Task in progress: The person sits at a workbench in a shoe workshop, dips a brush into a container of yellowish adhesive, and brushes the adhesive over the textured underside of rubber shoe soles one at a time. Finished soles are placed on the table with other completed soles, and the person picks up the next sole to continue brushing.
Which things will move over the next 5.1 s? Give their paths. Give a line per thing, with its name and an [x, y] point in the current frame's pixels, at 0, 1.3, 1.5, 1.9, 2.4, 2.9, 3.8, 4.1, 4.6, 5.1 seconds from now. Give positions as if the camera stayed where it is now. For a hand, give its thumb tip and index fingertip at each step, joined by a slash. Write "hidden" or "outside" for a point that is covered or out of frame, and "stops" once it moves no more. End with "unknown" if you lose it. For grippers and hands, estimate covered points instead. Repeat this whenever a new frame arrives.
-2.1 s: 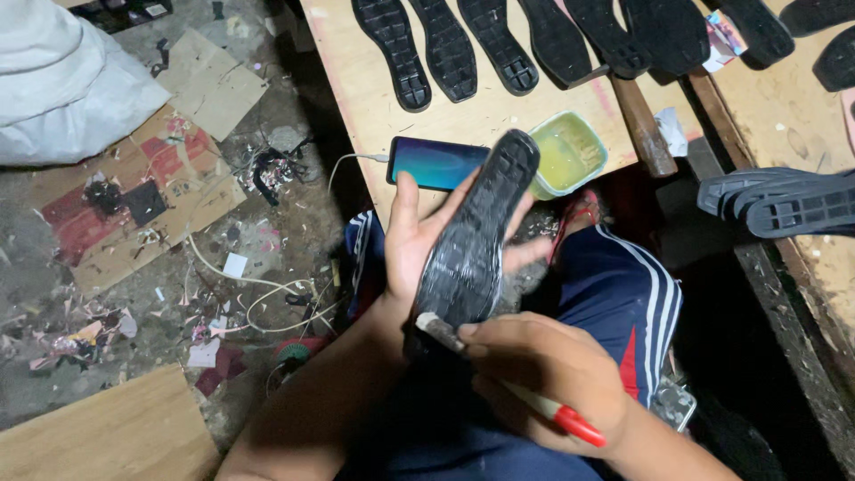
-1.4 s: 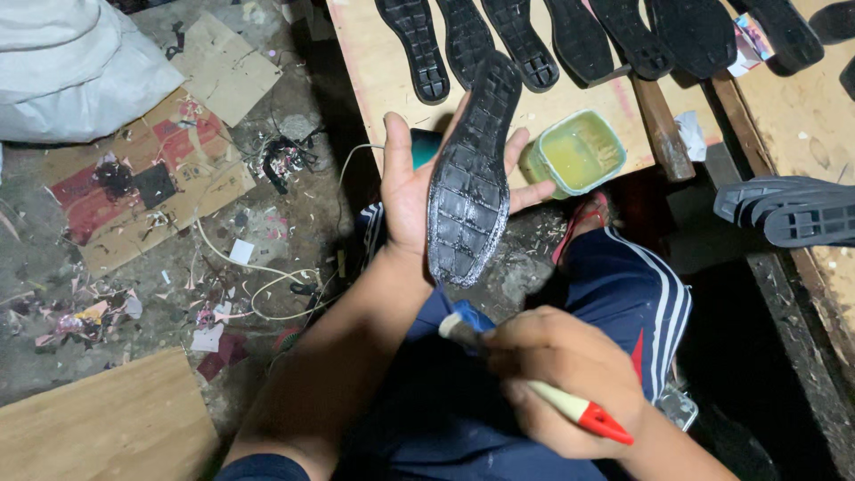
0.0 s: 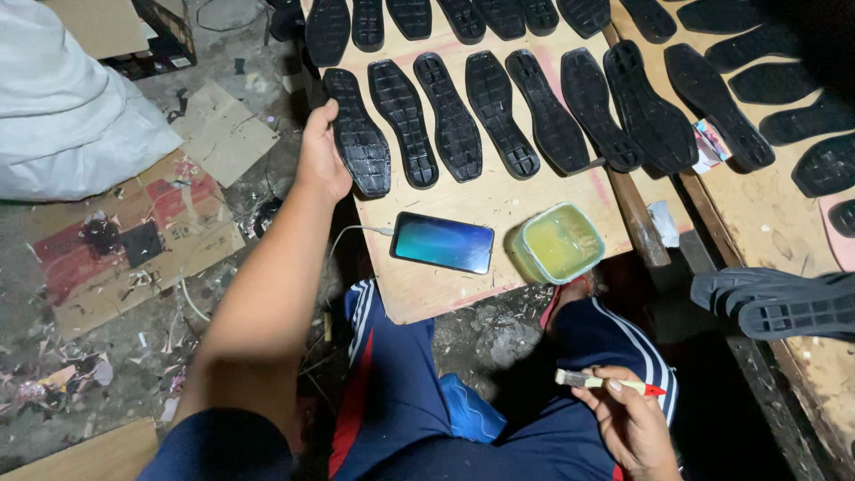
cream brush with red tip: [611, 383] [710, 368] [717, 358] [769, 401] [634, 361] [576, 241] [649, 336] [631, 372] [629, 402] [678, 385]
black rubber shoe sole: [815, 313] [815, 313] [832, 298] [742, 305] [416, 432] [395, 400] [466, 386] [491, 389] [494, 394] [468, 392]
left hand: [335, 71]/[375, 69] [313, 132]/[316, 129] [309, 181]/[321, 164] [350, 331]/[371, 308] [427, 398]/[524, 396] [388, 375]/[436, 332] [467, 412]/[507, 303] [500, 439]/[535, 304] [501, 460]/[540, 317] [468, 431]/[516, 309]
right hand: [609, 369]/[592, 359] [760, 323]/[740, 323] [747, 302]/[744, 310] [743, 369]/[763, 364] [625, 356]/[605, 325] [552, 240]/[564, 228] [643, 348]/[650, 322] [598, 365]/[620, 350] [596, 376]/[626, 372] [642, 373]/[662, 362]

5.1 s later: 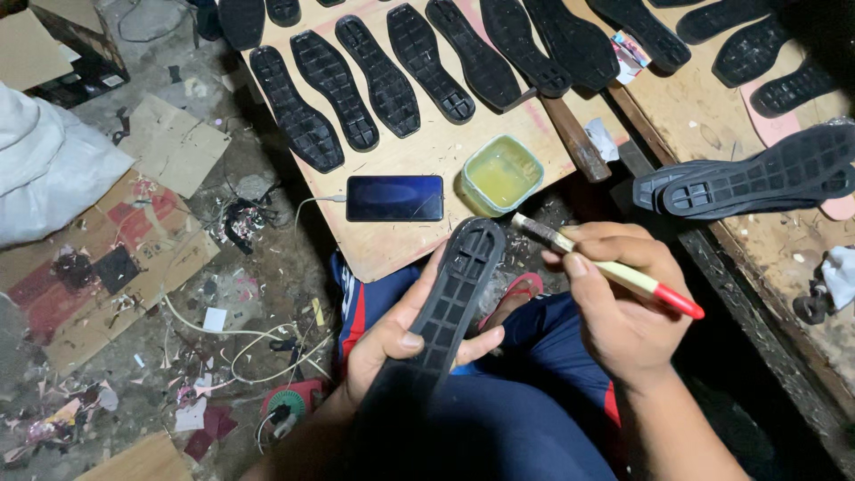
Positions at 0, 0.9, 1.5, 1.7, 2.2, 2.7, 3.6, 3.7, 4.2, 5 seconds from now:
cream brush with red tip: [605, 266] [581, 276] [529, 173] [518, 174] [573, 202] [580, 239] [554, 278] [581, 220] [516, 170] [561, 261]
black rubber shoe sole: [436, 325] [426, 329] [391, 314] [392, 312] [405, 298] [433, 308] [431, 303] [430, 310] [388, 300] [431, 277]
left hand: [424, 345]/[464, 238] [412, 344]/[468, 243] [356, 317]/[413, 249] [356, 329]/[410, 242] [365, 317]/[428, 225] [395, 339]/[453, 235] [389, 326]/[452, 232] [384, 330]/[452, 238] [347, 314]/[400, 228] [379, 307]/[453, 203]
right hand: [574, 263]/[588, 248] [543, 273]/[549, 260] [515, 179]/[523, 164] [501, 181]/[510, 166] [574, 191]/[564, 191] [563, 250]/[573, 231] [531, 286]/[536, 270] [557, 227]/[563, 211] [502, 181]/[508, 170] [561, 272]/[555, 251]

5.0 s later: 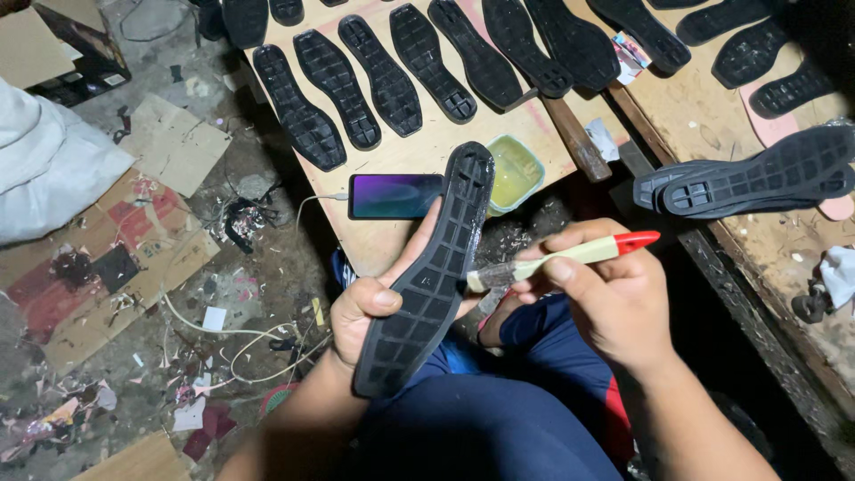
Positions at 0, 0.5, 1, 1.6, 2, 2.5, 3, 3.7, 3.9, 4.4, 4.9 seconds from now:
cream brush with red tip: [562, 258] [574, 267] [578, 297] [561, 313] [542, 337] [531, 364] [579, 304] [535, 162] [560, 173] [560, 249] [547, 299]
black rubber shoe sole: [434, 271] [438, 272] [434, 243] [455, 223] [456, 205] [458, 186] [429, 187] [391, 233] [403, 232] [465, 216] [472, 224]
left hand: [383, 302]/[456, 200] [388, 300]/[455, 207] [379, 253]/[450, 182] [400, 259]/[459, 159] [404, 232]/[457, 137] [411, 224]/[454, 124] [385, 219]/[416, 122] [322, 235]/[386, 172] [334, 232]/[398, 169] [393, 205]/[458, 167] [393, 200]/[465, 155]
right hand: [563, 269]/[557, 248] [554, 277]/[560, 256] [560, 311]/[554, 289] [544, 322]/[544, 304] [530, 348]/[531, 320] [514, 369]/[509, 350] [568, 312]/[565, 279] [524, 168]/[529, 154] [555, 175]/[552, 165] [547, 258]/[550, 242] [519, 304]/[527, 282]

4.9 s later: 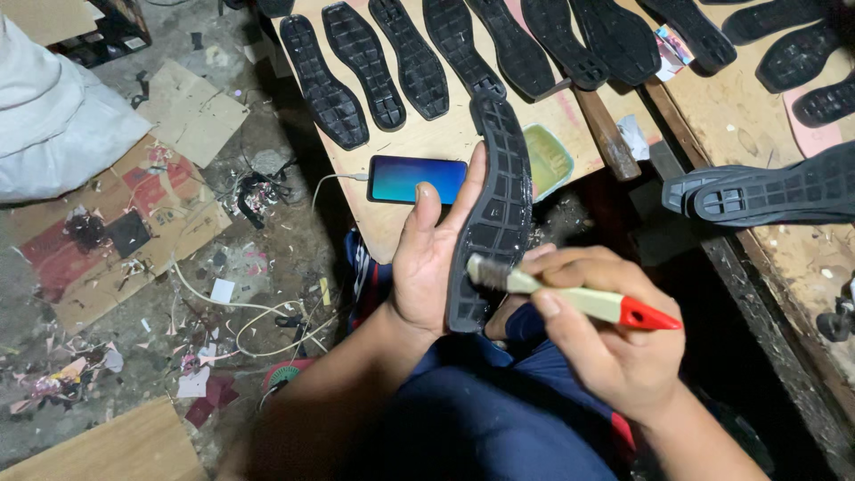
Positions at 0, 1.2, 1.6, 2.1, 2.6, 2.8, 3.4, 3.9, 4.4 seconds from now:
cream brush with red tip: [574, 297] [526, 363] [559, 353] [574, 345] [558, 327] [610, 267] [550, 161] [601, 177] [586, 231]
black rubber shoe sole: [498, 214] [502, 214] [503, 199] [497, 188] [516, 221] [502, 230] [413, 273] [420, 286] [469, 271]
left hand: [420, 183]/[496, 143] [407, 156]/[509, 132] [406, 149]/[513, 124] [387, 142]/[501, 109] [418, 177]/[523, 155] [405, 192]/[511, 165] [329, 208]/[418, 179] [338, 228]/[440, 203] [387, 223]/[489, 186]
right hand: [544, 299]/[555, 277] [515, 375]/[499, 355] [534, 358]/[536, 347] [562, 362]/[564, 350] [524, 327]/[531, 309] [576, 265]/[593, 243] [536, 164]/[541, 145] [604, 158]/[595, 163] [564, 233]/[571, 217]

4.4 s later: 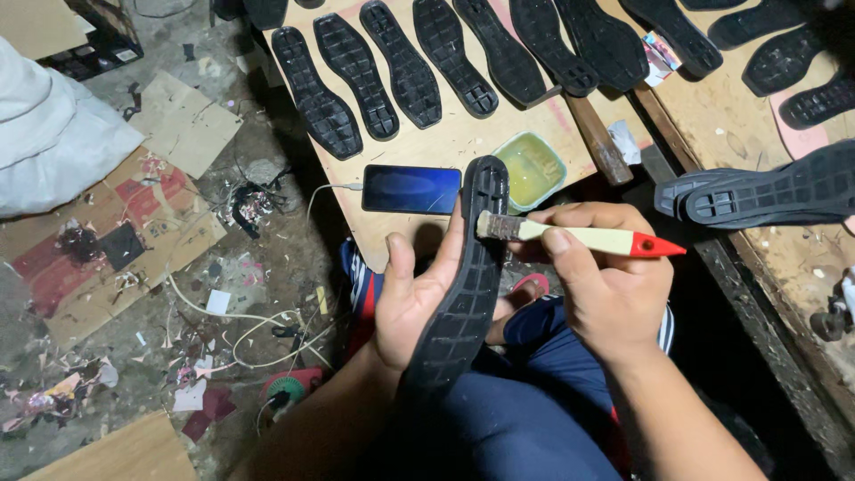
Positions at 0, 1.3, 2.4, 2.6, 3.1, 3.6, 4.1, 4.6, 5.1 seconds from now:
cream brush with red tip: [580, 238] [585, 256] [547, 304] [589, 276] [589, 263] [628, 253] [625, 251] [617, 279] [553, 275]
black rubber shoe sole: [465, 281] [470, 289] [467, 286] [455, 303] [454, 313] [438, 305] [439, 314] [438, 310] [446, 298]
left hand: [382, 234]/[482, 196] [390, 232]/[501, 216] [384, 225]/[503, 212] [376, 242]/[496, 230] [371, 258]/[495, 232] [359, 249]/[472, 228] [362, 259]/[476, 239] [363, 253]/[471, 233] [383, 236]/[482, 231]
right hand: [559, 240]/[565, 224] [552, 255]/[561, 238] [524, 314]/[528, 288] [552, 267]/[567, 251] [558, 251]/[582, 236] [595, 245]/[612, 235] [587, 250]/[600, 234] [579, 274]/[588, 260] [516, 281]/[520, 263]

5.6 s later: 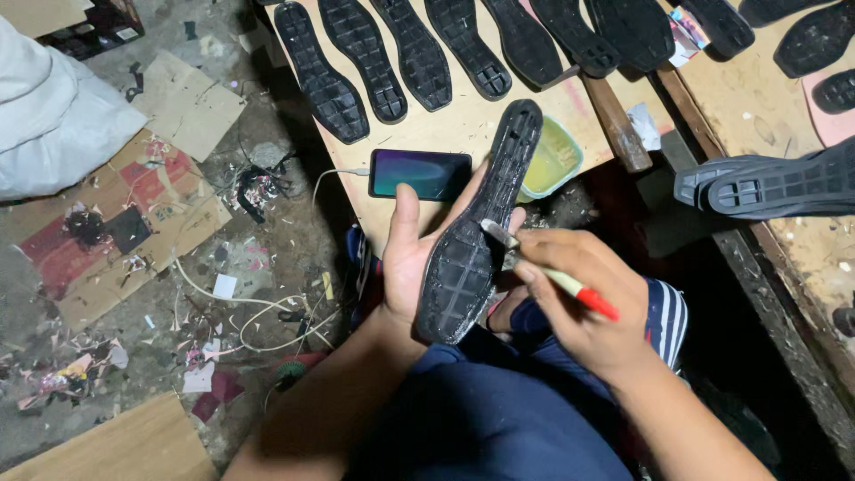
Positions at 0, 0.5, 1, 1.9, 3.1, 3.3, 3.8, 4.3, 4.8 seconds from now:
cream brush with red tip: [548, 270] [498, 369] [626, 261] [561, 147] [636, 229] [654, 224] [592, 296] [589, 355] [554, 402]
black rubber shoe sole: [478, 227] [465, 197] [454, 207] [427, 239] [467, 264] [468, 264] [462, 244] [476, 201] [486, 169]
left hand: [395, 185]/[492, 170] [375, 167]/[475, 130] [350, 178]/[460, 136] [323, 232]/[431, 179] [381, 270]/[480, 216] [382, 275]/[480, 218] [363, 212]/[477, 183] [374, 162]/[482, 126] [385, 136]/[485, 94]
right hand: [514, 274]/[519, 258] [492, 378]/[482, 347] [587, 259]/[593, 244] [542, 153]/[550, 141] [608, 231]/[614, 208] [613, 223]/[625, 209] [558, 302]/[557, 284] [547, 343]/[553, 325] [524, 390]/[519, 359]

